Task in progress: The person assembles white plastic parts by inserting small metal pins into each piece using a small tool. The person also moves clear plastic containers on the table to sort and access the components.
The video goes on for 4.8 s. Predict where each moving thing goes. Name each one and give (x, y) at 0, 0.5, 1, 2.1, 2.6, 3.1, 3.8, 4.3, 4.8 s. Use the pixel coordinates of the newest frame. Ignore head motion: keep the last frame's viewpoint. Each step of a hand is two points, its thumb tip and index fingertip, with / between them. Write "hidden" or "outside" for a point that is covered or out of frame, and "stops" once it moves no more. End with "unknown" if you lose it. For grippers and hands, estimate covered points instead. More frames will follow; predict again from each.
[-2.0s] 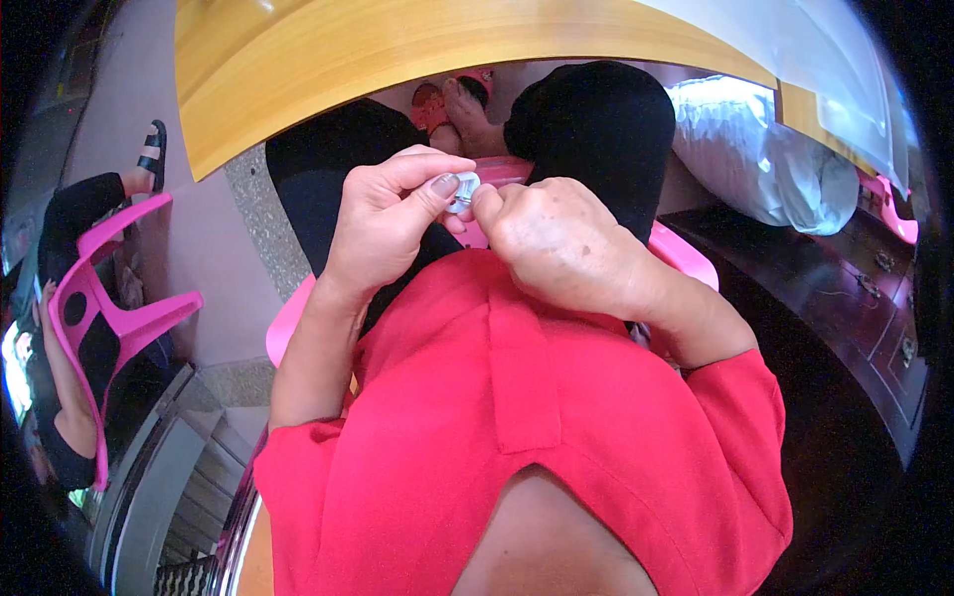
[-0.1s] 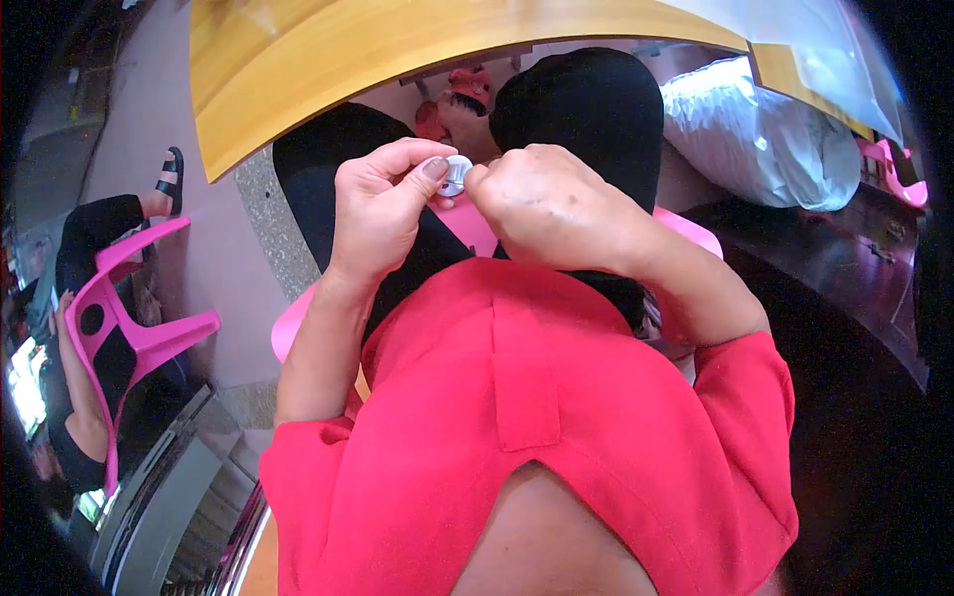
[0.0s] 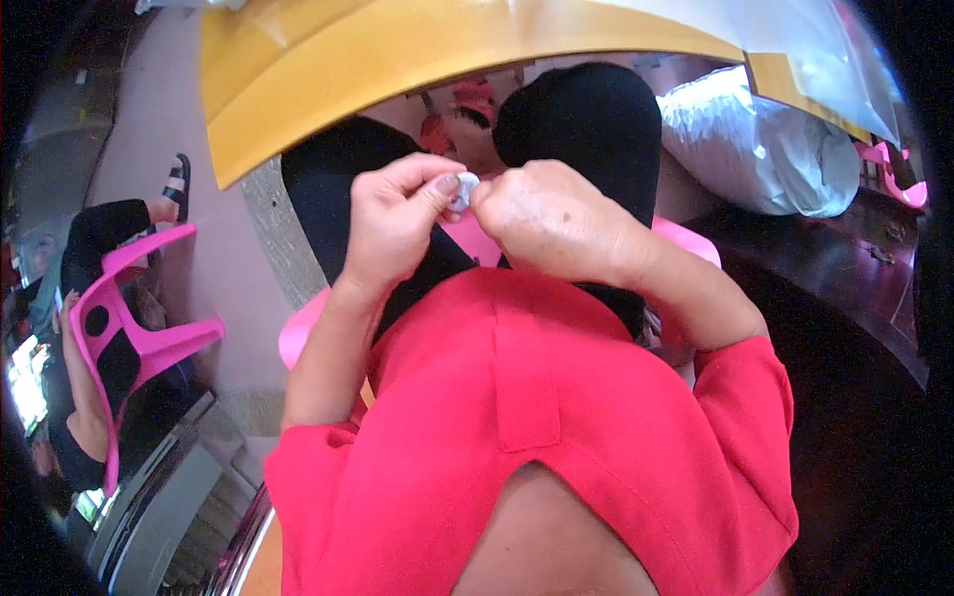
small round white plastic part: hidden hidden outside (401, 234) (399, 342) (389, 347) (345, 378) (347, 361) (343, 351)
thin metal pick tool: hidden (464, 141) (453, 140) (418, 181) (385, 303) (372, 320) (376, 374) (368, 357) (361, 345)
right hand: (506, 226)/(506, 218) (512, 178)/(504, 160) (507, 171)/(483, 142) (430, 215)/(423, 205) (413, 329)/(402, 320) (400, 344)/(392, 332) (413, 380)/(369, 372) (408, 366)/(369, 356) (397, 367)/(366, 348)

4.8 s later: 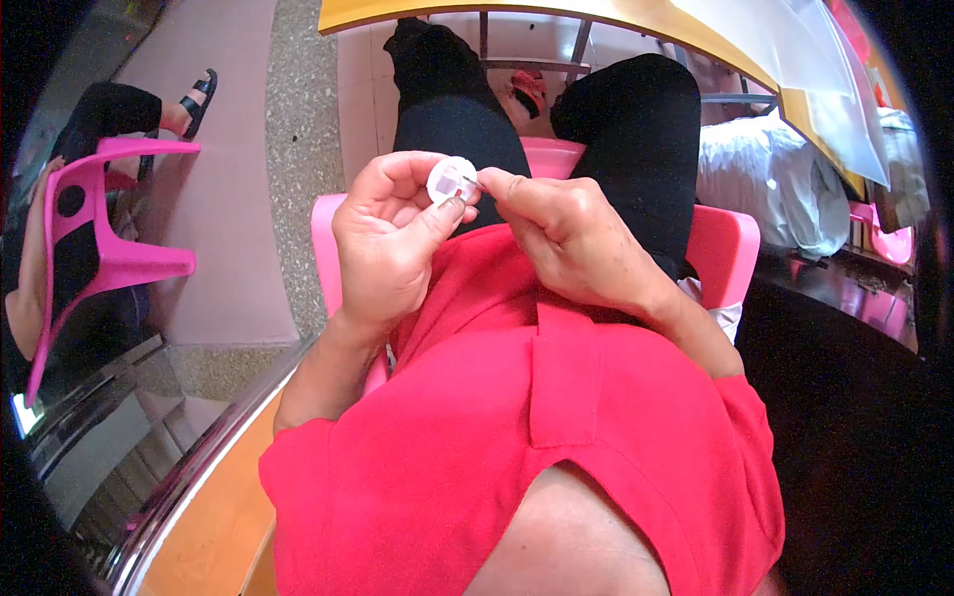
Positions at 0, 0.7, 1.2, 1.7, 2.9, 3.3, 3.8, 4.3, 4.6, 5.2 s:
small round white plastic part: (452, 180) (461, 175) (469, 194) (473, 191) (462, 176) (461, 176) (466, 181) (486, 193) (464, 178) (470, 187)
thin metal pick tool: (475, 182) (484, 177) (486, 196) (491, 194) (483, 183) (480, 185) (480, 196) (489, 194) (494, 194) (484, 198)
left hand: (455, 198)/(444, 160) (449, 182)/(454, 147) (462, 206)/(464, 169) (454, 193)/(467, 159) (455, 192)/(455, 145) (456, 194)/(453, 147) (471, 202)/(464, 159) (479, 211)/(488, 177) (444, 185)/(458, 157) (447, 179)/(468, 160)
right hand: (510, 222)/(483, 184) (536, 220)/(500, 166) (529, 233)/(507, 182) (536, 232)/(524, 191) (525, 230)/(515, 205) (518, 222)/(496, 191) (519, 233)/(500, 192) (533, 235)/(526, 206) (537, 238)/(532, 213) (524, 232)/(524, 207)

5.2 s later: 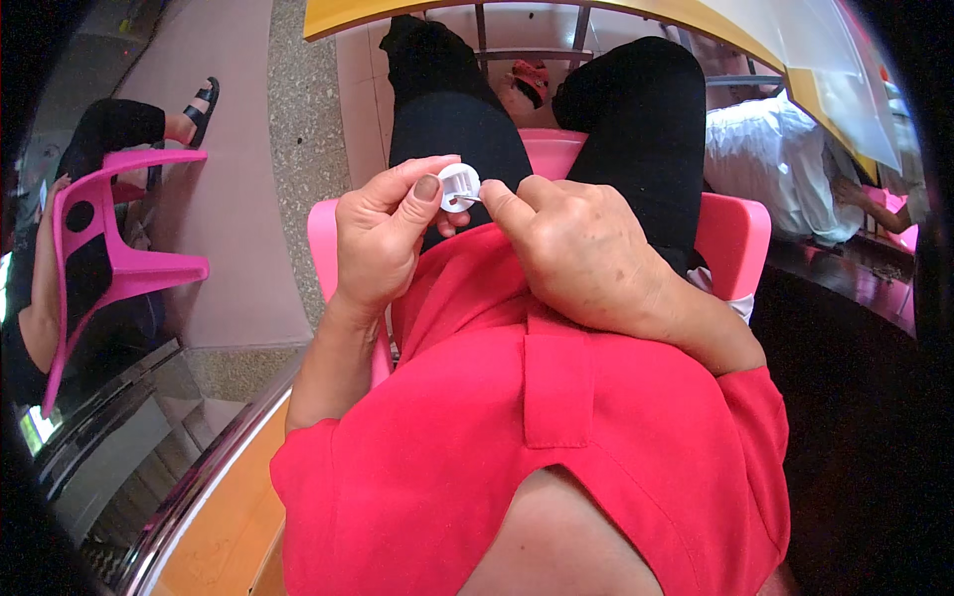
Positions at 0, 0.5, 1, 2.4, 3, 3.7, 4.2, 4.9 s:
small round white plastic part: (458, 188) (465, 195) (476, 206) hidden hidden hidden hidden hidden
small round white plastic part: hidden hidden hidden hidden hidden (547, 79) (497, 174) (451, 172)
thin metal pick tool: (473, 198) (476, 201) (484, 210) (575, 107) (589, 91) (573, 61) (486, 126) (478, 186)
left hand: (432, 181)/(455, 160) (446, 186)/(464, 170) (465, 196)/(476, 186) unknown
right hand: (515, 231)/(514, 205) (521, 226)/(505, 180) (526, 235)/(526, 210) (610, 143)/(607, 126) (619, 122)/(618, 117) (584, 89)/(562, 80) (515, 161)/(499, 146) (521, 220)/(491, 169)

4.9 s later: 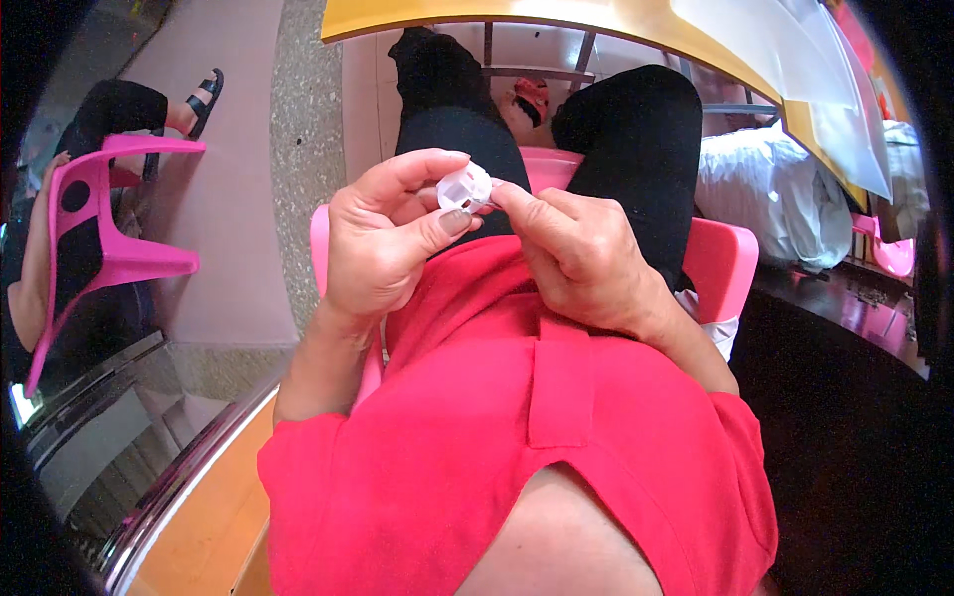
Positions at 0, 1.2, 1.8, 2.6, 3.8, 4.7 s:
small round white plastic part: (464, 189) (470, 182) (475, 184) (495, 216) (491, 203) (479, 180)
thin metal pick tool: (486, 204) (495, 184) (492, 183) (507, 217) (505, 204) (498, 187)
left hand: (461, 219)/(458, 156) (445, 181)/(459, 153) (453, 188)/(462, 158) (480, 219)/(490, 190) (473, 211)/(481, 179) (470, 195)/(470, 150)
right hand: (524, 239)/(501, 189) (544, 229)/(515, 175) (539, 229)/(512, 173) (553, 243)/(541, 216) (535, 237)/(541, 228) (536, 221)/(516, 198)

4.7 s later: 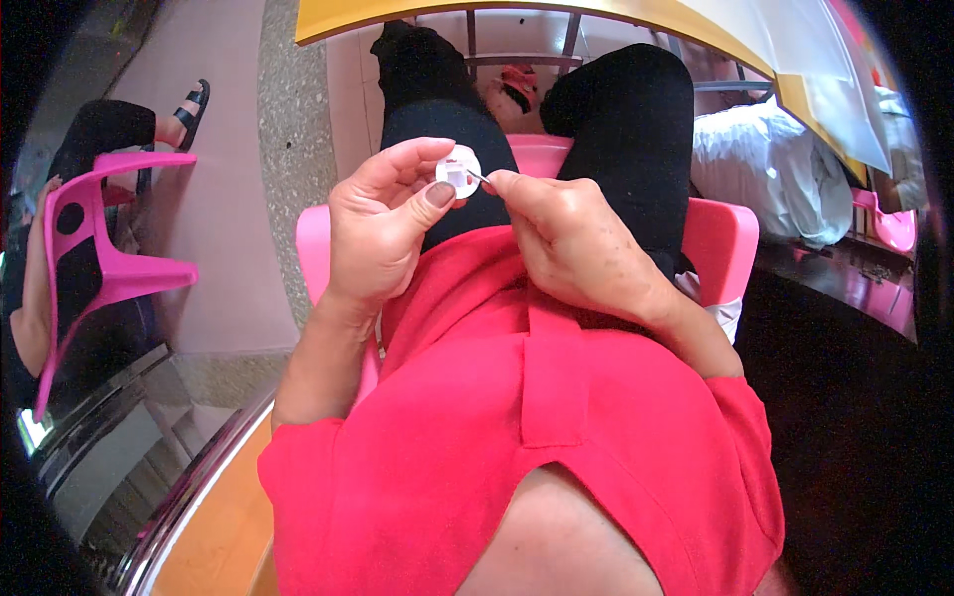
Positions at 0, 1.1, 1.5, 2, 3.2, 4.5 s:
small round white plastic part: (458, 171) (471, 198) (479, 195) (470, 194) (469, 184) (480, 150)
thin metal pick tool: (480, 177) (482, 209) (488, 200) (487, 200) (496, 185) (495, 153)
left hand: (449, 188)/(447, 142) (468, 211)/(476, 181) (468, 198)/(476, 173) (449, 191)/(468, 162) (443, 181)/(465, 151) (461, 155)/(472, 127)
right hand: (521, 210)/(498, 187) (518, 233)/(527, 215) (532, 231)/(528, 201) (539, 236)/(520, 188) (552, 228)/(530, 196) (529, 187)/(531, 169)

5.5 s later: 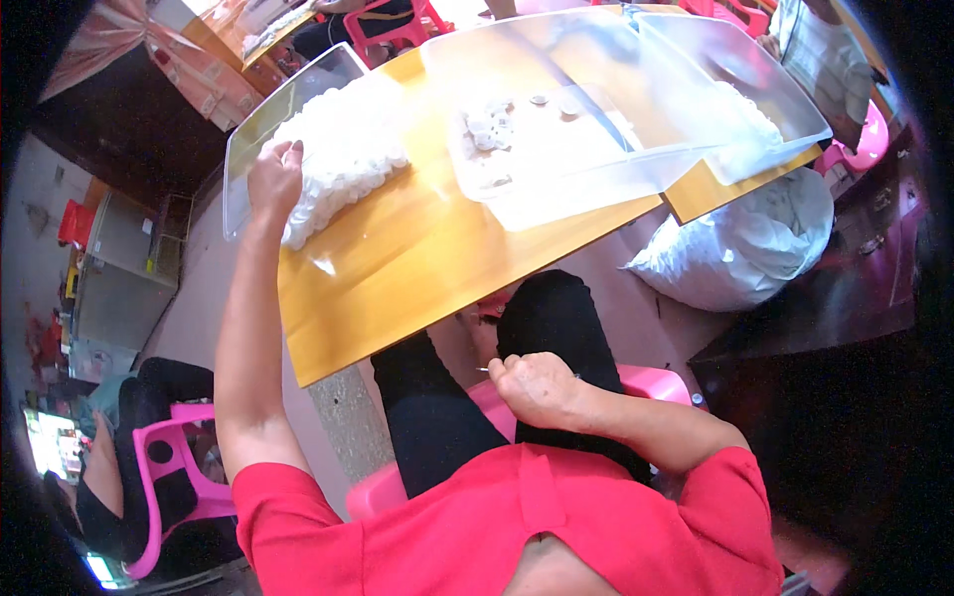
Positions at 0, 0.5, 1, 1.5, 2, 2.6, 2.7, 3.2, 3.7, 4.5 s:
thin metal pick tool: (484, 370) (480, 385) (485, 329) hidden hidden hidden hidden hidden hidden hidden
large translucent plastic tub: (566, 116) (566, 116) (574, 107) (575, 163) (488, 159) (355, 169) (351, 175) (353, 185) (408, 174) (535, 159)
small heap of white plastic parts: (487, 127) (487, 127) (492, 134) (511, 222) hidden hidden hidden hidden (388, 202) (424, 203)
left hand: (299, 146)/(288, 143) (333, 140)/(321, 113) (496, 167)/(501, 133) (463, 320)/(489, 283) (422, 284)/(413, 256) (423, 202)/(379, 183) (422, 213)/(376, 194) (421, 224)/(375, 214) (428, 232)/(390, 210) (460, 233)/(456, 196)
right hand: (509, 386)/(510, 376) (509, 400)/(509, 392) (500, 374)/(493, 346) unknown

